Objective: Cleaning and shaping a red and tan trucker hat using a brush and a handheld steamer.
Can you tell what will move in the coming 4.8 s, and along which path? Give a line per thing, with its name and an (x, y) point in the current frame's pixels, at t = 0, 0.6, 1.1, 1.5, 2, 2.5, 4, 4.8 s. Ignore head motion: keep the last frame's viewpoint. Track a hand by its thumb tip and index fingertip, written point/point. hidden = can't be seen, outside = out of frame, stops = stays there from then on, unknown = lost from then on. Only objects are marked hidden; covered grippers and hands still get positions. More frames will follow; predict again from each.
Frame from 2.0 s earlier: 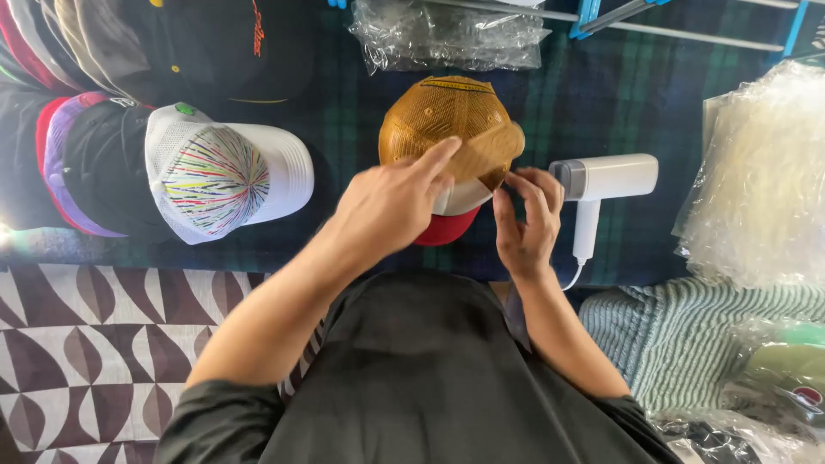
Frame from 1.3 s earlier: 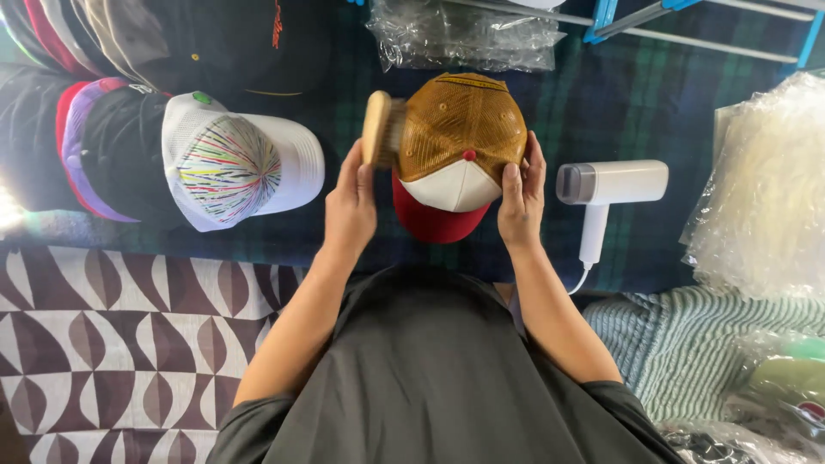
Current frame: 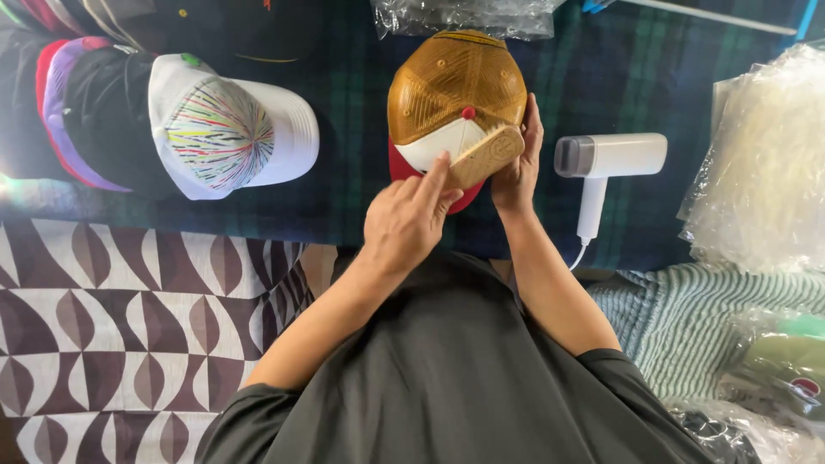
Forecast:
wooden brush: (483, 157) (348, 167) (390, 176) (421, 217) (440, 204) (571, 56) (521, 38) (544, 113)
left hand: (461, 193)/(445, 157) (351, 199)/(352, 203) (330, 197)/(349, 190) (376, 166)/(391, 160) (384, 173)/(391, 174) (394, 94)/(406, 65) (457, 14)/(460, 47) (463, 12)/(467, 40)
right hand: (521, 132)/(541, 99) (522, 152)/(519, 137) (420, 225)/(424, 204) (454, 248)/(458, 233) (471, 235)/(481, 219) (556, 104)/(545, 100) (550, 90)/(556, 55) (553, 155)/(556, 140)

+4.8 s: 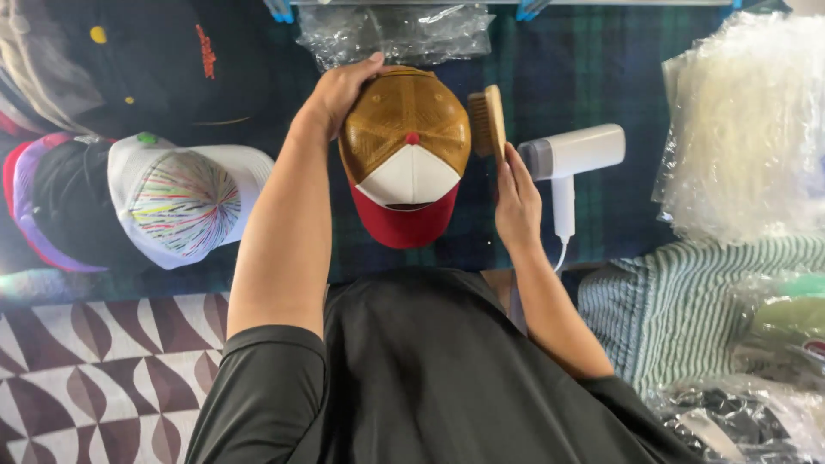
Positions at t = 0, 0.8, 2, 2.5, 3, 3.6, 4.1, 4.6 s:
wooden brush: (490, 126) (473, 134) (419, 163) (337, 202) (289, 179) (317, 207) (452, 246) (481, 185)
left hand: (384, 53)/(397, 74) (381, 57)/(396, 75) (405, 200)/(411, 185) (379, 214)/(359, 198) (328, 202)/(313, 184) (331, 216)/(326, 206) (447, 260)/(442, 226) (325, 229)/(327, 224)
right hand: (505, 165)/(508, 148) (493, 171)/(496, 144) (446, 226)/(471, 203) (463, 202)/(469, 194) (443, 208)/(453, 188) (441, 206)/(444, 195) (420, 274)/(427, 236) (486, 210)/(500, 185)

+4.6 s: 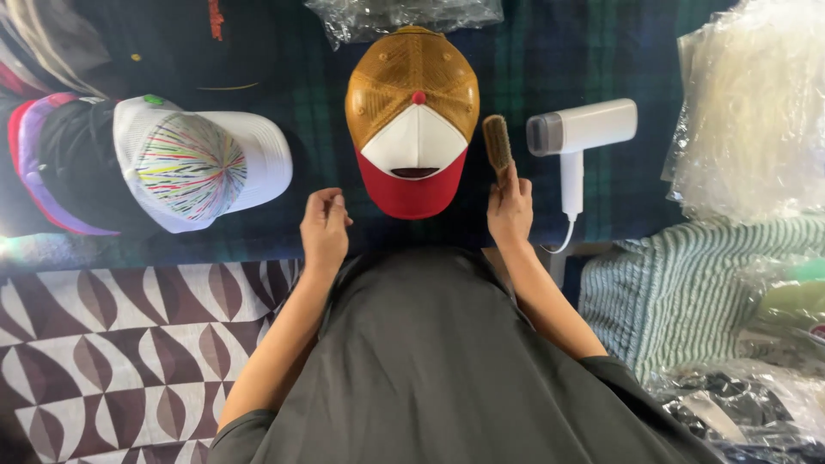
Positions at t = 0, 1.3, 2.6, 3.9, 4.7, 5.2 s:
white handheld steamer: (581, 129) (581, 129) (627, 162) outside (429, 6) outside
left hand: (335, 199)/(338, 194) (358, 42)/(383, 37) (488, 265)/(484, 212) outside/(152, 16) (401, 65)/(351, 28) (418, 58)/(379, 10)
right hand: (497, 186)/(513, 160) (476, 73)/(465, 49) (563, 215)/(586, 188) (435, 113)/(469, 64) (411, 122)/(483, 61) (412, 124)/(481, 63)

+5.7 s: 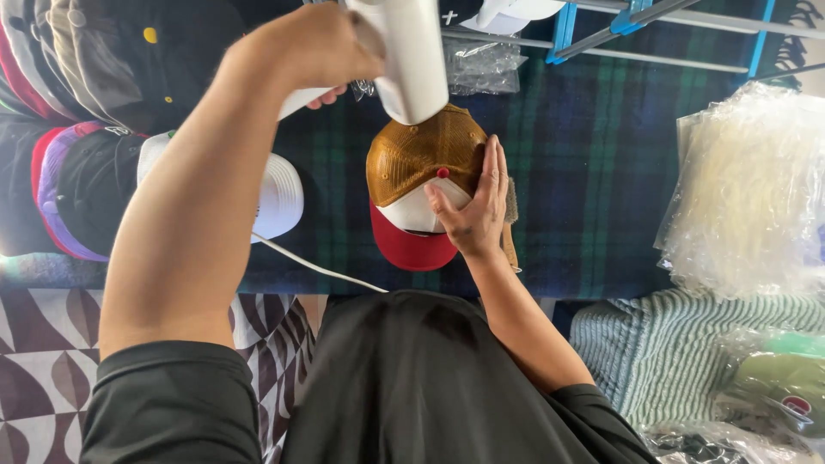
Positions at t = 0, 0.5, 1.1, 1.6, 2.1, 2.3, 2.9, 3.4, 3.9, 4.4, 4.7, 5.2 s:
white handheld steamer: (406, 54) (310, 94) (494, 72) (440, 99) (404, 56) (327, 97) (404, 121) (446, 57) (316, 85) (368, 76) (307, 115) (316, 147)
left hand: (370, 67)/(350, 78) (307, 145)/(289, 141) (442, 122)/(419, 83) (396, 159)/(363, 135) (383, 110)/(341, 90) (347, 146)/(331, 118) (394, 177)/(349, 154) (414, 96)/(388, 66) (320, 135)/(302, 125) (340, 106)/(341, 116) (310, 154)/(306, 159) (322, 184)/(321, 193)
right hand: (431, 189)/(492, 140) (427, 189)/(495, 141) (429, 188)/(492, 141) (431, 189)/(490, 138) (451, 170)/(483, 129) (461, 124)/(451, 92) (494, 132)/(483, 106) (431, 180)/(493, 128) (433, 180)/(493, 126) (437, 179)/(492, 128) stops

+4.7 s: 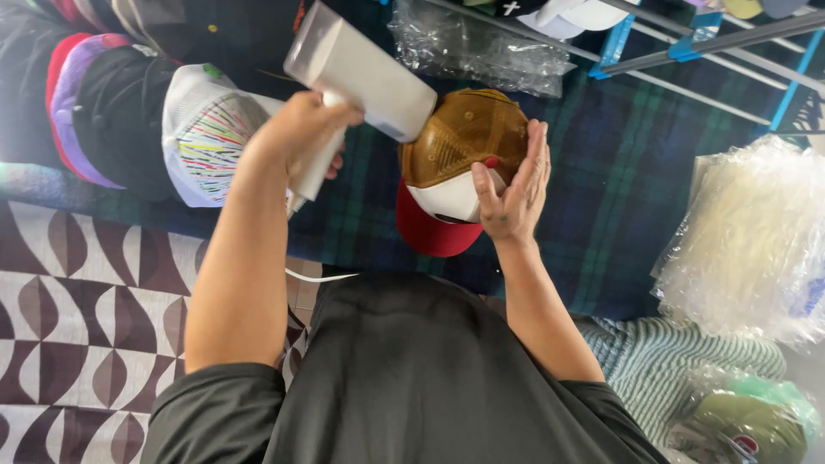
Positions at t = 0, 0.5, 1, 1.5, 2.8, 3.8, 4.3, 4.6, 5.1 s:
white handheld steamer: (361, 75) (357, 111) (402, 138) (481, 107) (548, 47) (382, 55) (352, 152) (351, 164) (415, 114)
left hand: (358, 115)/(348, 121) (357, 150)/(351, 159) (399, 178)/(370, 181) (447, 165)/(407, 139) (481, 93)/(463, 75) (378, 93)/(359, 95) (359, 190)/(349, 190) (356, 196)/(352, 205) (412, 169)/(374, 144)
right hand: (479, 166)/(541, 129) (479, 165)/(542, 129) (478, 164)/(534, 128) (480, 169)/(529, 132) (491, 170)/(531, 131) (499, 169)/(536, 129) (503, 168)/(532, 130) (504, 169)/(534, 131) (494, 171)/(533, 128)

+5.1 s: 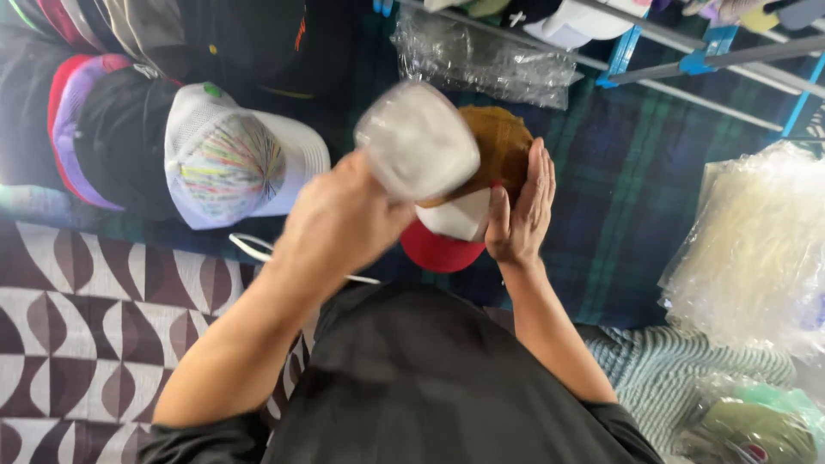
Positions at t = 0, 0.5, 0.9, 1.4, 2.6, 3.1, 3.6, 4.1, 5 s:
white handheld steamer: (416, 142) (427, 49) (337, 153) (599, 210) (562, 142) (607, 116) (585, 172) (609, 159) (604, 134)
left hand: (415, 197)/(375, 172) (393, 85)/(383, 97) (340, 192)/(327, 183) (535, 324)/(552, 258) (431, 214)/(402, 162) (426, 214)/(397, 161) (433, 216)/(406, 158) (433, 215)/(407, 157) (428, 210)/(404, 152)
right hand: (498, 194)/(537, 150) (505, 192)/(539, 153) (499, 197)/(547, 160) (546, 279)/(558, 244) (564, 212)/(585, 186) (629, 153)/(610, 161) (577, 228)/(600, 207) (601, 217)/(616, 227) (617, 174)/(599, 172)

